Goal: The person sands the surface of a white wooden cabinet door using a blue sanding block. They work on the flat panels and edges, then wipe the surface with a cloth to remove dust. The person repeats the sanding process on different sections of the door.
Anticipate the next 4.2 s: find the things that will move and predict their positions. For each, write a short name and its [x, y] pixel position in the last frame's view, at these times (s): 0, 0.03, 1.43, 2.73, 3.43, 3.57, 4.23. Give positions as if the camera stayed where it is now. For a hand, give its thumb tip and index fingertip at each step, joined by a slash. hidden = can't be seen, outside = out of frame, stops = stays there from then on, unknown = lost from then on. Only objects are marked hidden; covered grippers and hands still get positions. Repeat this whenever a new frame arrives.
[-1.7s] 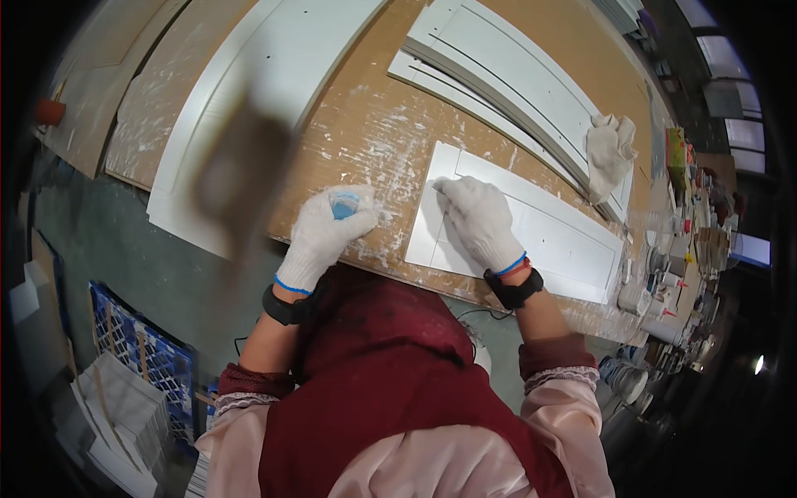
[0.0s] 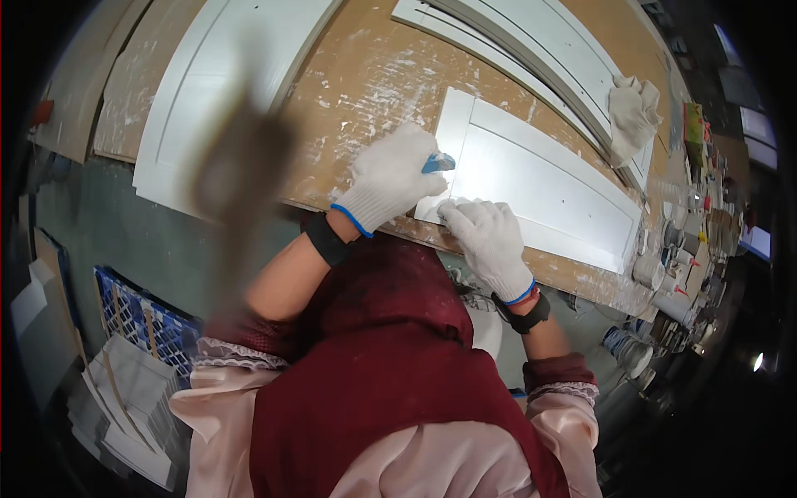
small blue sanding tool: [437, 163] [438, 163] [443, 153] [442, 152] [436, 152] [435, 150] [419, 146]
right hand: [458, 227]/[447, 209] [458, 228]/[446, 209] [458, 232]/[449, 216] [457, 228]/[447, 216] [451, 223]/[443, 211] [452, 208]/[450, 199] [560, 223]/[566, 217]

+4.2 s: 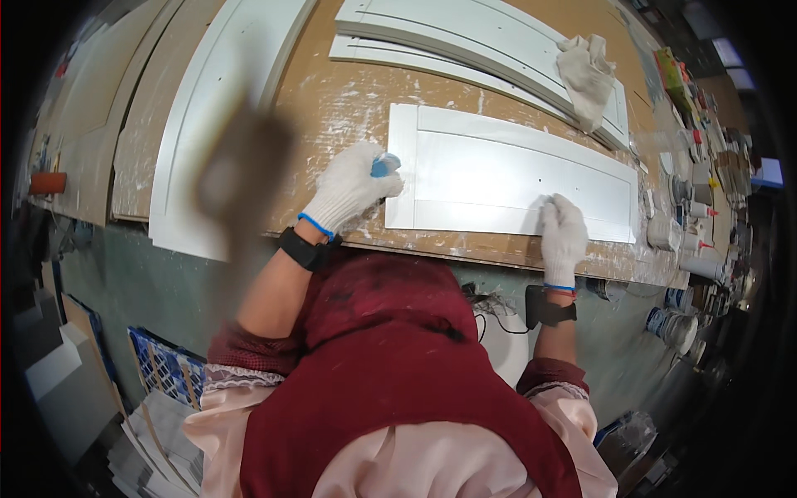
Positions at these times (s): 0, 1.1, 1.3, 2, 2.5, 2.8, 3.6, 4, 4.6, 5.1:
small blue sanding tool: [385, 164] hidden hidden hidden [374, 169] [369, 168] [444, 237] [415, 235] [477, 201] [443, 192]
thin gray metal blade: hidden hidden hidden hidden hidden hidden [617, 255] [625, 237] [636, 235] [636, 235]
left hand: [397, 188]/[381, 172] [388, 185]/[372, 172] [382, 184]/[365, 171] [391, 185]/[373, 169] [396, 187]/[377, 171] [395, 184]/[375, 171] [442, 237]/[453, 223] [409, 230]/[414, 223] [509, 214]/[496, 211] [468, 209]/[446, 180]
right hand: [548, 206]/[555, 199] [583, 236]/[588, 230] [624, 247]/[626, 248] [425, 246]/[426, 247] [534, 219]/[537, 216] [437, 269]/[438, 264] [619, 258]/[623, 251] [633, 233]/[639, 224] [509, 237]/[502, 196] [447, 214]/[435, 174]

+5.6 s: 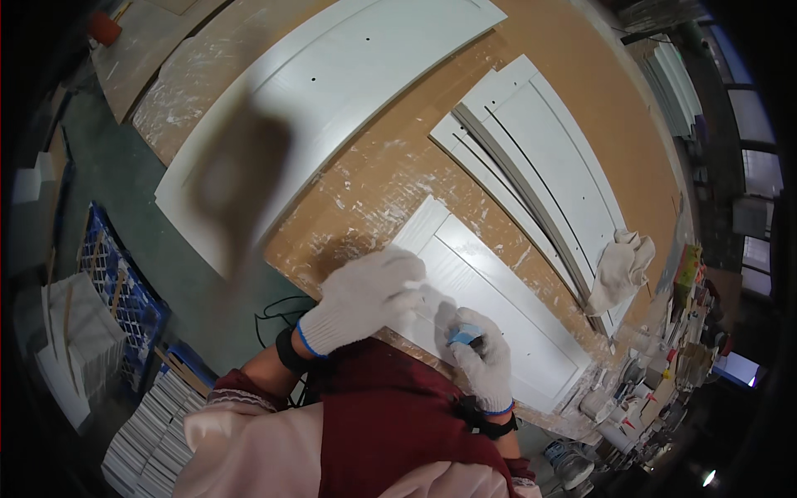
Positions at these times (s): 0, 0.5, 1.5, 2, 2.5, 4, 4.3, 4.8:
white cabinet door panel: [486, 303] [477, 312] [476, 324] [474, 321] [464, 328] [470, 330] [484, 332] [472, 313]
small blue sanding tool: [464, 336] [462, 342] [526, 363] [587, 403] [606, 377] [607, 369] [600, 367] [549, 287]
left hand: [412, 298]/[415, 284] [419, 262]/[428, 217] [385, 242]/[383, 179] [385, 233]/[392, 175] [388, 229]/[389, 177] [399, 236]/[400, 189] [417, 250]/[414, 200] [434, 285]/[426, 229]
right hand: [454, 347]/[456, 314] [458, 359]/[455, 323] [522, 369]/[528, 348] [587, 404]/[593, 397] [607, 378]/[610, 376] [606, 371]/[609, 368] [602, 366]/[609, 358] [551, 295]/[552, 271]

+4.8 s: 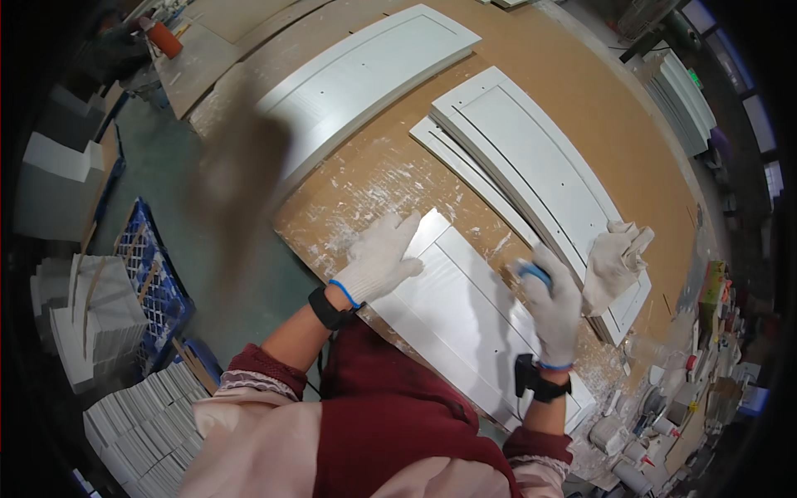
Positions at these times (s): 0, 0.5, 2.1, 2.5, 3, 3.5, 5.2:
white cabinet door panel: [467, 317] [460, 311] [443, 296] [441, 295] [437, 297] [443, 297] [442, 292]
small blue sanding tool: [532, 271] [480, 240] [474, 247] [474, 249] [472, 250] [484, 243] [460, 225]
left hand: [417, 267]/[413, 216] [417, 287]/[420, 231] stops
right hand: [533, 278]/[535, 256] [477, 244]/[485, 225] [463, 245]/[479, 229] [461, 248]/[478, 229] [462, 250]/[477, 230] [473, 242]/[490, 227] [451, 228]/[461, 202]

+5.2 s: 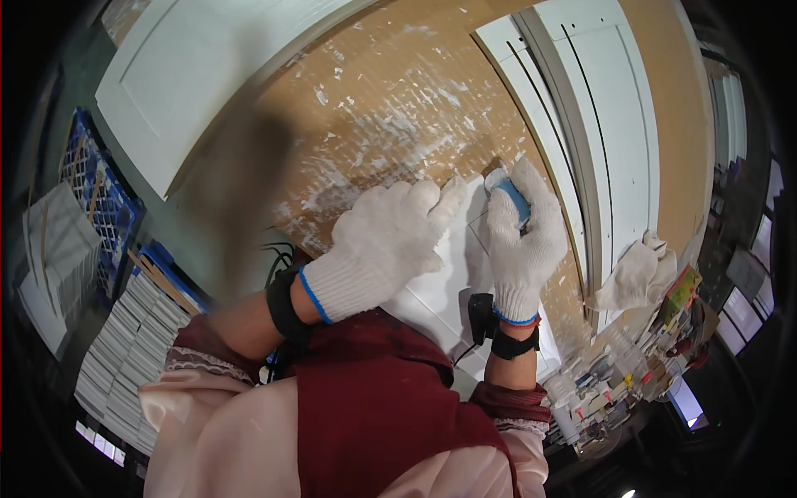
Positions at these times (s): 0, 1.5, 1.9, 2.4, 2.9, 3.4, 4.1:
white cabinet door panel: [463, 280] [486, 309] [492, 317] [482, 315] [469, 313] stops
small blue sanding tool: [508, 194] [520, 344] [449, 334] [428, 290] [425, 284] [429, 284] [410, 303]
left hand: [431, 263]/[452, 187] [357, 230]/[357, 189] [376, 241]/[358, 230] [394, 241]/[378, 225] [401, 240]/[391, 227] stops
right hand: [493, 193]/[518, 162] [516, 344]/[529, 331] [441, 334]/[460, 312] [415, 287]/[442, 266] [407, 281]/[435, 263] [415, 282]/[442, 264] [401, 301]/[419, 278]

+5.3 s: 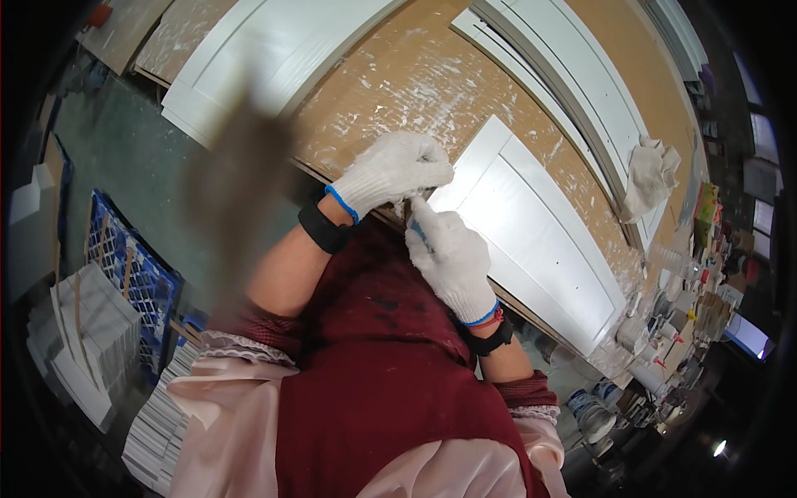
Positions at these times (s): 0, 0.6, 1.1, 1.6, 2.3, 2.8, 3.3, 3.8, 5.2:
white cabinet door panel: [529, 239] [549, 244] [540, 262] [522, 249] [533, 259] stops
small blue sanding tool: [416, 227] [479, 287] [516, 323] [558, 361] [562, 355] [561, 353] [563, 354] [562, 355] [563, 361]
left hand: [445, 174]/[432, 180] [429, 169]/[420, 172] [434, 187]/[436, 132] [481, 183]/[493, 138] [532, 325]/[549, 322] [550, 322]/[558, 322] stops
right hand: [409, 237]/[416, 206] [413, 256]/[415, 227] [515, 324]/[518, 309] [556, 363]/[565, 357] [558, 354]/[572, 346] [557, 352]/[571, 342] [558, 353]/[573, 341] [556, 355]/[572, 343] [560, 357]/[569, 349]

